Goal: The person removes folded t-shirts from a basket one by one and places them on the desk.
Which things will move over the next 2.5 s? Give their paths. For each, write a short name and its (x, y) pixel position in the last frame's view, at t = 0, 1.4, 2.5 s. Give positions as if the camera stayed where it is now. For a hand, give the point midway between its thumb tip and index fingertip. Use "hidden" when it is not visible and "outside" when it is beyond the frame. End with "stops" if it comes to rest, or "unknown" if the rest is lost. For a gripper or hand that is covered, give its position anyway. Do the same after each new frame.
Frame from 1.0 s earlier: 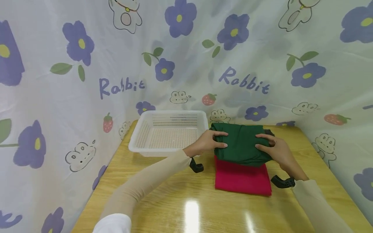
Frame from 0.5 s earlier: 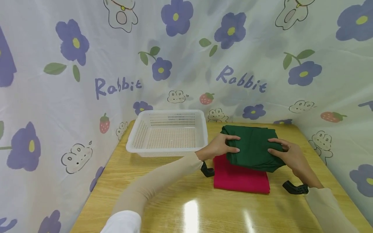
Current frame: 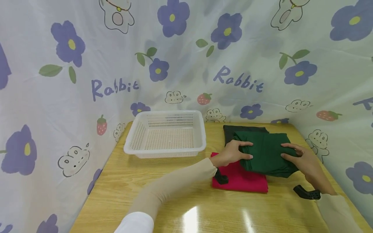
folded green t-shirt: (266, 153) (293, 171) (291, 173)
left hand: (248, 151) (276, 170) (273, 172)
right hand: (276, 150) (303, 165) (304, 170)

